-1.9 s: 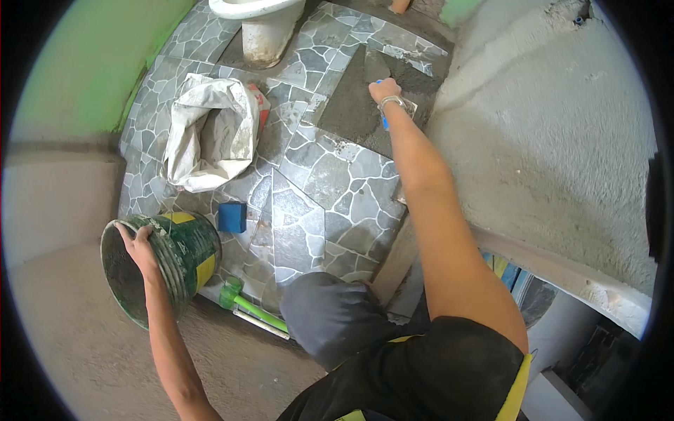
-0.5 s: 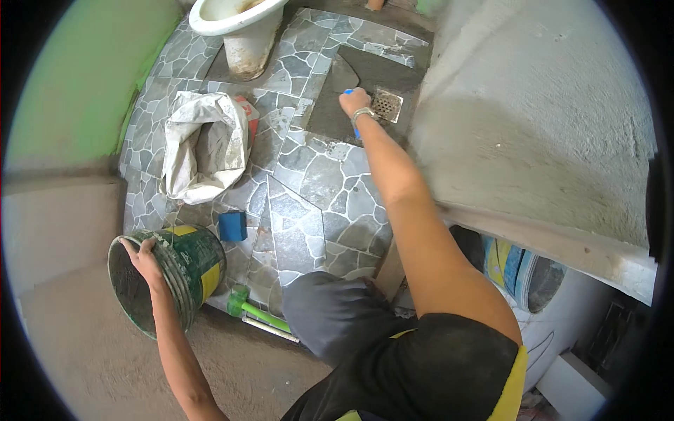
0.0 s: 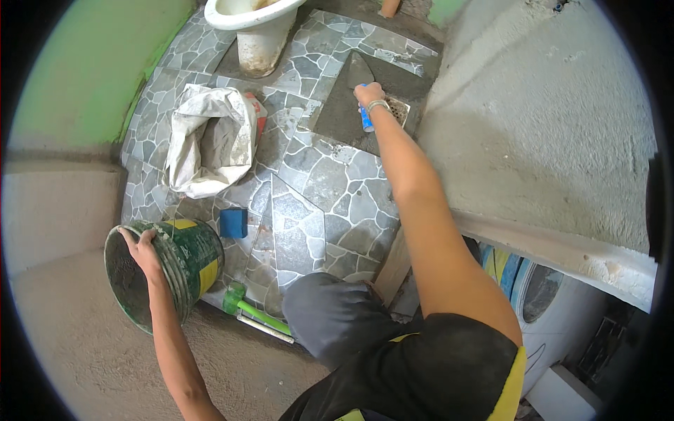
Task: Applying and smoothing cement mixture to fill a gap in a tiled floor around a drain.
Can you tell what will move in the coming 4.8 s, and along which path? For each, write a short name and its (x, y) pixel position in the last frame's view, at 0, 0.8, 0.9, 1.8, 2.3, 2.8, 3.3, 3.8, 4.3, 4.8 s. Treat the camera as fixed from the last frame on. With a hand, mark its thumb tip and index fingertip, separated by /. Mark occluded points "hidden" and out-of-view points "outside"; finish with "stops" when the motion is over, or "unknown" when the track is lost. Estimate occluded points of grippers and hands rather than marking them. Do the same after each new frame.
blue-handled trowel: (363, 83) (397, 94) (393, 89) (390, 85) (371, 88) (404, 103) (404, 103) (400, 108) (402, 101) (375, 88)
right hand: (362, 87)/(365, 91) (388, 88)/(398, 95) (391, 81)/(399, 88) (395, 78)/(389, 82) (367, 85)/(373, 90) (397, 98)/(407, 101) (398, 99)/(412, 104) (400, 99)/(407, 106) (402, 92)/(407, 101) (371, 85)/(377, 91)

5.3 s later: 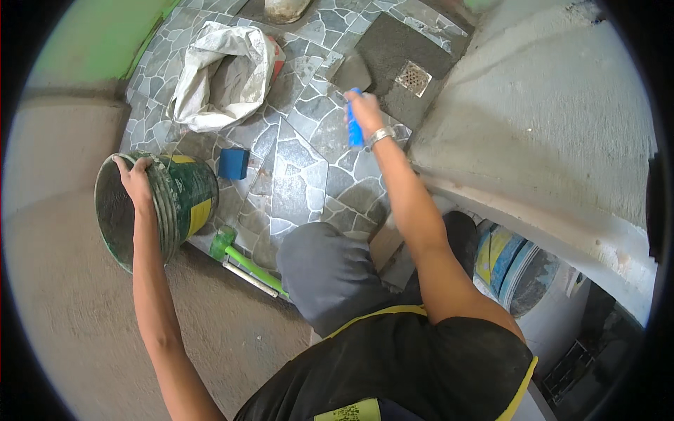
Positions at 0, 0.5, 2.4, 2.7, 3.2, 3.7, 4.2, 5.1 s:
blue-handled trowel: (353, 91) (367, 122) (524, 294) (504, 325) (504, 313) (503, 325) (505, 318) (508, 304)
blue and yellow mortar bucket: (514, 268) (514, 268) (528, 272) (520, 321) (516, 321) (517, 315) (512, 314) (517, 304)
left hand: (144, 158)/(122, 154) (145, 154)/(121, 151) (542, 246)/(546, 224) (528, 318)/(550, 310) (534, 309)/(547, 310) (537, 308)/(549, 304) (529, 324)/(542, 322) (538, 306)/(552, 298)
right hand: (346, 93)/(347, 101) (353, 126)/(357, 133) (519, 311)/(518, 308) (502, 332)/(505, 327) (505, 299)/(503, 296) (502, 309)/(501, 307) (505, 302)/(515, 288) (506, 311)/(504, 310)

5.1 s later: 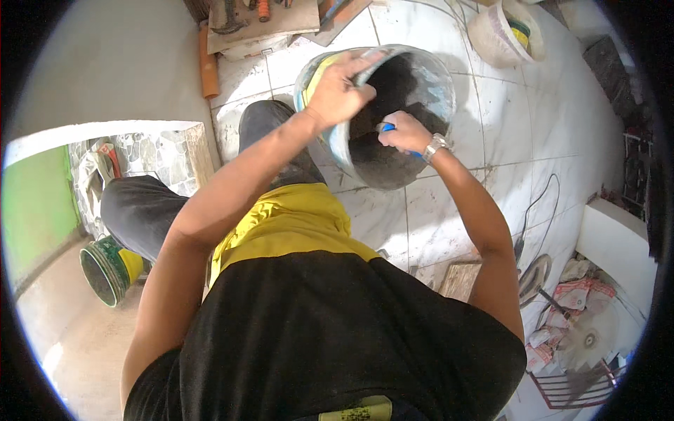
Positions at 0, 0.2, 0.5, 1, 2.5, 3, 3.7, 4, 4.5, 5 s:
blue-handled trowel: (381, 126) (379, 103) (383, 84) (293, 86) (162, 110) (147, 130) (160, 141) (146, 159) (165, 158) (146, 167)
blue and yellow mortar bucket: (376, 116) (361, 94) (338, 78) (324, 87) stops
left hand: (372, 86)/(383, 55) (326, 44)/(329, 33) (278, 35)/(287, 27) (45, 188)/(43, 168) (83, 236)/(82, 233) (83, 238)/(82, 234) (86, 236)/(85, 233) (87, 238)/(86, 233) (87, 242)/(77, 240) (91, 243)/(81, 248)
right hand: (385, 137)/(388, 138) (397, 116)/(400, 117) (401, 99)/(409, 102) (320, 95)/(319, 90) (164, 117)/(164, 106) (148, 137)/(155, 133) (157, 150)/(168, 144) (145, 159)/(153, 157) (164, 158)/(175, 153) (145, 168)/(154, 162)

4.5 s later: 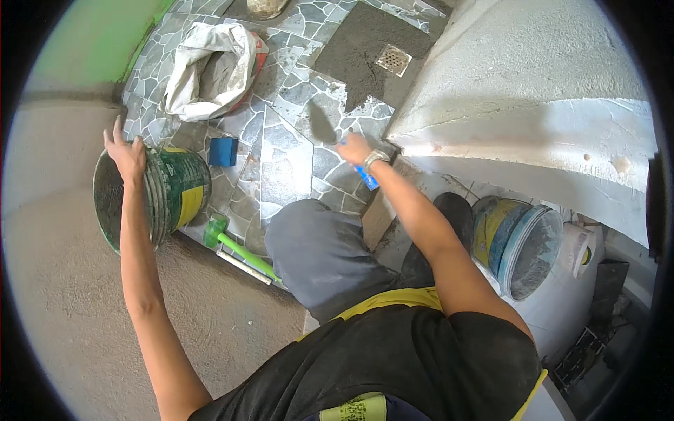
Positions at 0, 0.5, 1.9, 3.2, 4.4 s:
blue-handled trowel: (335, 141) (299, 124) (339, 76) (354, 82) (348, 74)
left hand: (135, 134)/(121, 115) (136, 136)/(115, 127) stops
right hand: (338, 143)/(349, 148) (301, 126)/(312, 127) (336, 73)/(331, 79) (349, 79)/(346, 84) (342, 74)/(339, 79)

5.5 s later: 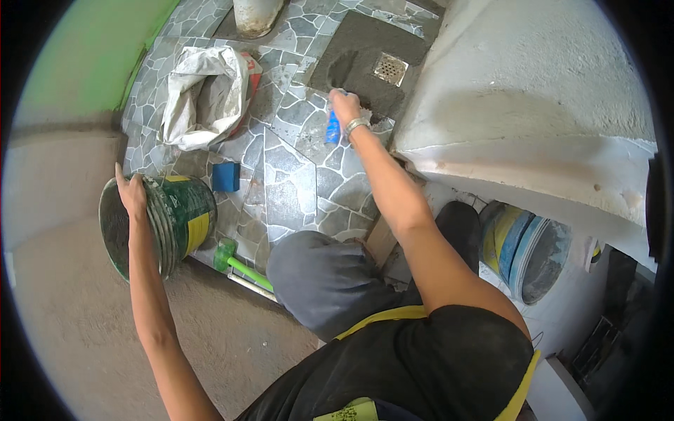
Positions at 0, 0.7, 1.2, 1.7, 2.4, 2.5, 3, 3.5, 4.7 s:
blue-handled trowel: (338, 87) (346, 127) (355, 115) (375, 114) (374, 130) (375, 130) (379, 130) (372, 110) (356, 146)
right hand: (331, 94)/(332, 101) (347, 133)/(350, 141) (352, 122)/(351, 129) (368, 113)/(366, 118) (368, 125)/(368, 132) (367, 127)/(368, 134) (369, 127)/(379, 132) (370, 113)/(370, 119) (348, 155)/(364, 151)

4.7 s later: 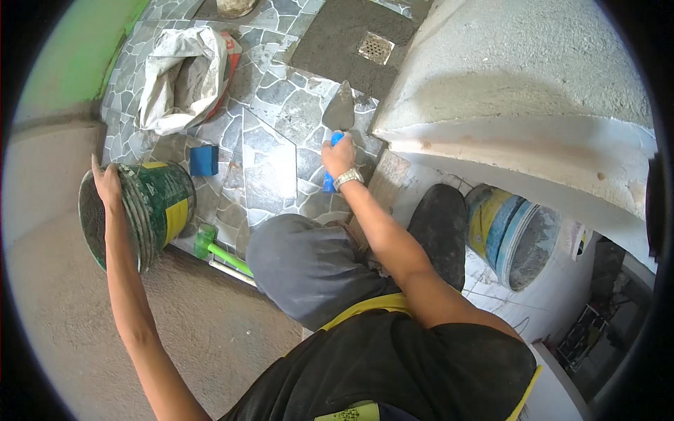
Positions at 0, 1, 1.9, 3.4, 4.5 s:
blue-handled trowel: (338, 126) (366, 105) (327, 79) (352, 110) (361, 98)
right hand: (330, 136)/(347, 131) (359, 98)/(366, 103) (315, 86)/(330, 81) (343, 105)/(350, 105) (352, 92)/(354, 96)

